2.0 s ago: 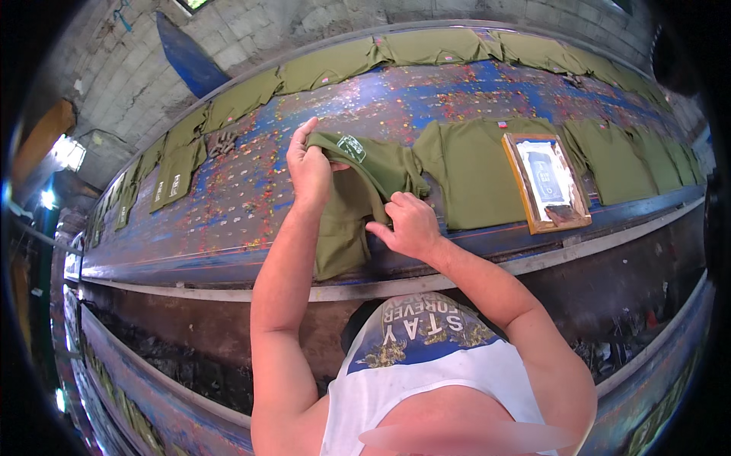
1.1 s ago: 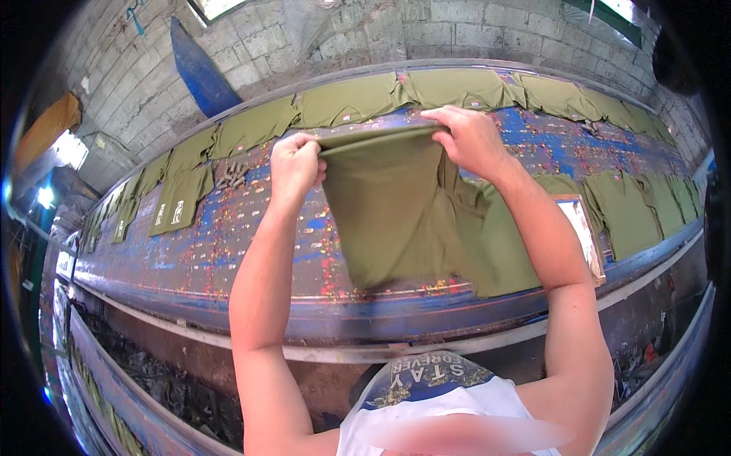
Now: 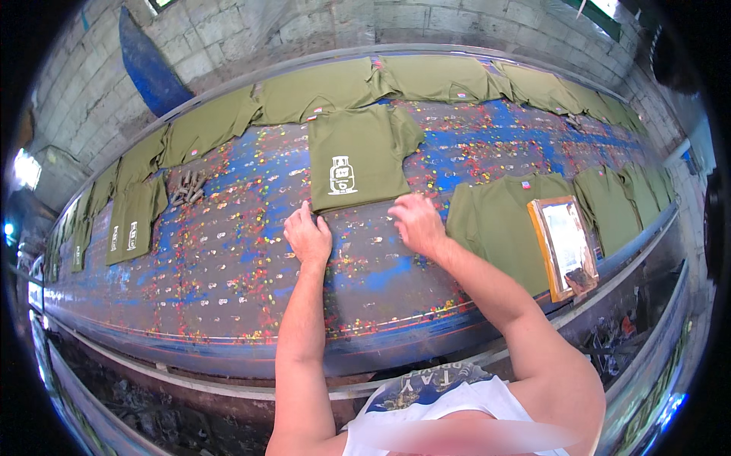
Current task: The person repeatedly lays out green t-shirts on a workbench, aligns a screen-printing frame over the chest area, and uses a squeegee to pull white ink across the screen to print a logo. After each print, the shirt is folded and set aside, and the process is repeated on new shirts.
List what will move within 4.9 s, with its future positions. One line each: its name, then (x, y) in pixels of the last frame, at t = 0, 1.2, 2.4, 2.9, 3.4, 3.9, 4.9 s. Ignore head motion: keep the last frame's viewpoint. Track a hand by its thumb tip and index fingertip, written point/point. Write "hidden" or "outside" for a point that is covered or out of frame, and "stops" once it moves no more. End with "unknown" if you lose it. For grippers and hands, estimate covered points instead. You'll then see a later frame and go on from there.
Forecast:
wooden screen-printing frame: (564, 246) (564, 246) (567, 246) (567, 246) (566, 246) (575, 244) (625, 225)
small brown squeegee: (580, 279) (575, 281) (573, 253) (570, 235) (571, 247) (579, 282) (652, 235)
left hand: (319, 220)/(303, 203) (519, 257)/(514, 250) (522, 260)/(504, 250) (523, 262)/(508, 252) (524, 264)/(512, 253) (532, 268)/(529, 253) (585, 253)/(587, 242)
right hand: (399, 225)/(394, 214) (573, 297)/(575, 284) (567, 257)/(561, 253) (567, 233)/(559, 233) (571, 250)/(563, 247) (576, 296)/(572, 287) (617, 247)/(612, 231)

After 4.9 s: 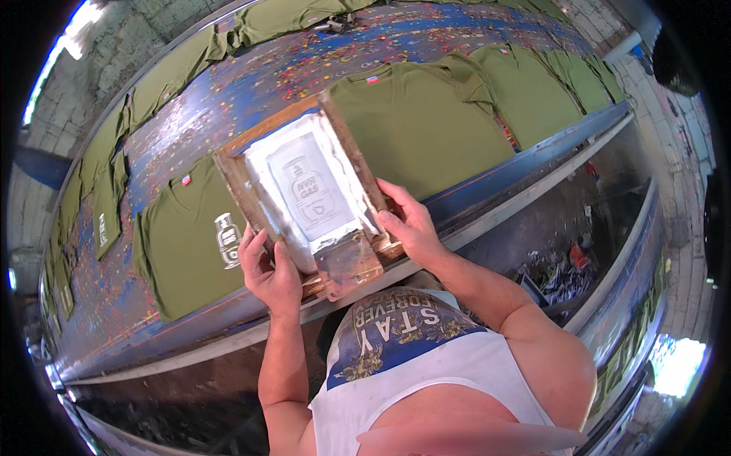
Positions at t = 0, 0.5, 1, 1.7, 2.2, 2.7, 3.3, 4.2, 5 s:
wooden screen-printing frame: (306, 192) (469, 141) (448, 137) (450, 134) (446, 136) (446, 137) (446, 139) (446, 140) (440, 141)
small brown squeegee: (347, 264) (347, 264) (347, 264) (347, 264) (452, 190) (458, 189) (426, 104) (465, 188) (471, 183)
left hand: (279, 245)/(264, 231) (438, 183)/(434, 165) (414, 182)/(413, 173) (412, 185)/(409, 178) (398, 169)/(383, 162) (402, 169)/(380, 151) (405, 171)/(381, 152) (400, 166)/(376, 150) (267, 259)/(255, 251)
right hand: (377, 216)/(374, 182) (512, 159)/(502, 147) (484, 159)/(477, 145) (487, 163)/(484, 142) (479, 182)/(465, 174) (480, 195)/(469, 181) (445, 106)/(428, 99) (481, 207)/(470, 193) (378, 288)/(376, 282)

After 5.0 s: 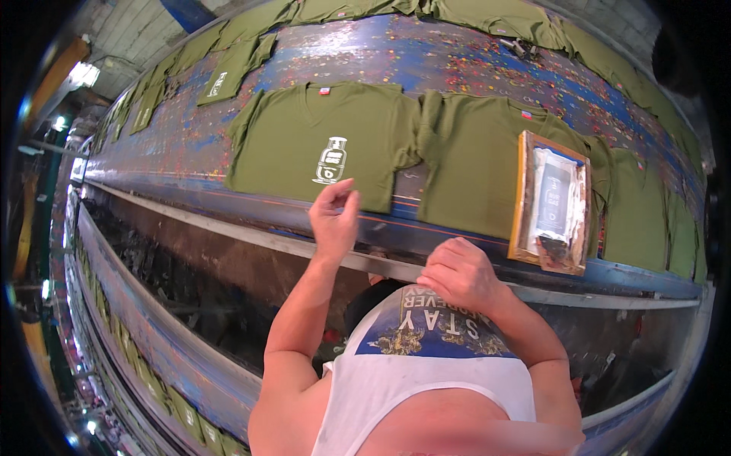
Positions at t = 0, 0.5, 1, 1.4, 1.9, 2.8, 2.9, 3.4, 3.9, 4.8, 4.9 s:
green t-shirt: (320, 142) (320, 142) (329, 126) (348, 131) (287, 114) (228, 34) (232, 27) (259, 65) stops
left hand: (356, 195)/(350, 182) (310, 209)/(304, 185) (286, 151)/(290, 137) (301, 93)/(309, 74) (217, 63)/(226, 51) (179, 36)/(181, 28) (188, 42)/(189, 34) (233, 103)/(231, 92) (270, 169)/(264, 137) (327, 185)/(320, 152) (327, 182)/(319, 152)
right hand: (427, 280)/(430, 274) (390, 215)/(392, 213) (379, 200)/(374, 198) (352, 193)/(358, 177) (306, 139)/(306, 134) (240, 10)/(239, 6) (248, 20)/(245, 17) (282, 89)/(280, 86) (300, 172)/(298, 152) (360, 243)/(364, 229) (376, 252)/(379, 240)

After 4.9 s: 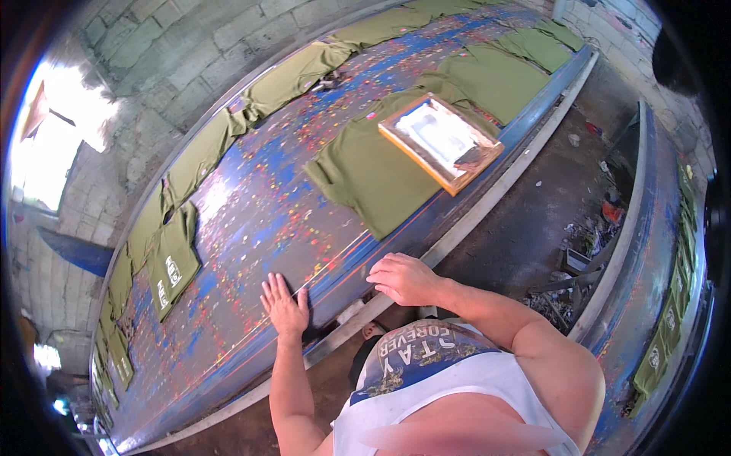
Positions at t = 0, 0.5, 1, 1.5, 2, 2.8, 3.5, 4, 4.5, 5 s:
small brown squeegee: (473, 158) (473, 158) (469, 164) (441, 142) (418, 127) (421, 126) (441, 145) (434, 142) (470, 175) (479, 178)
left hand: (302, 290)/(277, 276) (290, 277)/(269, 268) (409, 194)/(399, 178) (403, 172)/(384, 173) (408, 172)/(391, 171) (407, 173)/(391, 171) (401, 179)/(385, 180) (420, 176)/(404, 165) (423, 179)/(411, 163) (429, 177)/(423, 165)
right hand: (378, 288)/(371, 279) (444, 231)/(444, 226) (487, 173)/(473, 160) (451, 138)/(441, 141) (429, 121)/(414, 125) (436, 122)/(422, 125) (453, 136)/(441, 140) (449, 136)/(433, 138) (489, 176)/(474, 171) (478, 141)/(467, 134)

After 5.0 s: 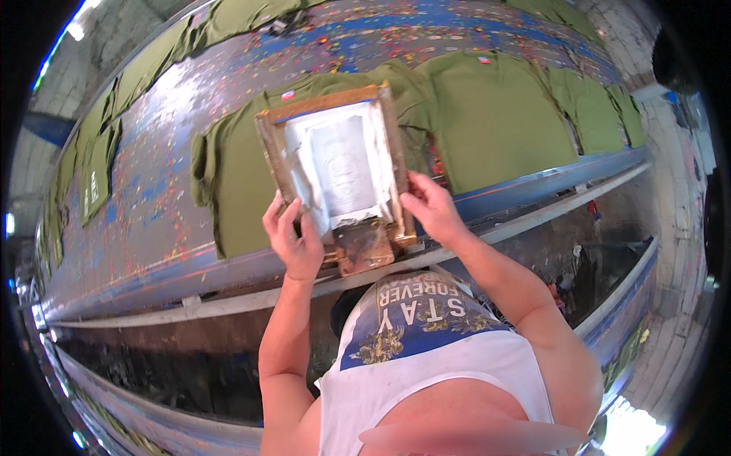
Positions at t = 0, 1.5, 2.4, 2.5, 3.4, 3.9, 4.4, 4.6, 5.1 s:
wooden screen-printing frame: (337, 171) (533, 124) (535, 121) (537, 121) (532, 123) (537, 125) stops
small brown squeegee: (363, 246) (363, 246) (520, 183) (519, 178) (526, 139) (518, 96) (542, 159) (544, 167) (562, 160)
left hand: (302, 215)/(296, 200) (506, 154)/(509, 143) (502, 155)/(502, 148) (503, 154)/(503, 147) (497, 148)/(485, 128) (497, 149)/(482, 128) (498, 144)/(482, 123) (497, 142)/(480, 122) (482, 155)/(474, 141)
right hand: (400, 196)/(399, 174) (557, 152)/(555, 136) (562, 179)/(557, 167) (561, 174)/(554, 162) (547, 147)/(540, 134) (533, 100)/(521, 90) (550, 167)/(542, 157) (549, 180)/(543, 168) (547, 193)/(550, 186)

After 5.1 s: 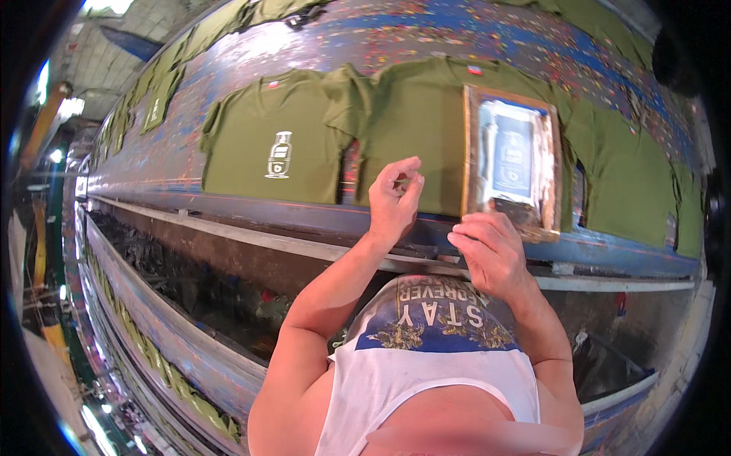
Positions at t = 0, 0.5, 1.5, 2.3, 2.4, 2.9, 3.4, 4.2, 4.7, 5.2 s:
green t-shirt: (278, 139) (278, 139) (274, 126) (201, 145) (188, 152) (219, 62) (264, 55) stops
left hand: (418, 176)/(413, 159) (263, 195)/(254, 179) (211, 97)/(218, 77) (127, 126)/(134, 110) (121, 128)/(129, 114) (163, 54)/(172, 44) (234, 92)/(236, 82) (113, 203)/(115, 207) (160, 365)/(154, 371) (314, 248)/(316, 248)
right hand: (462, 247)/(456, 237) (337, 221)/(332, 206) (287, 195)/(288, 176) (206, 140)/(196, 134) (190, 121)/(177, 116) (241, 7)/(233, 4) (290, 71)/(283, 70) (249, 195)/(251, 183) (311, 273)/(299, 263) (389, 300)/(389, 299)

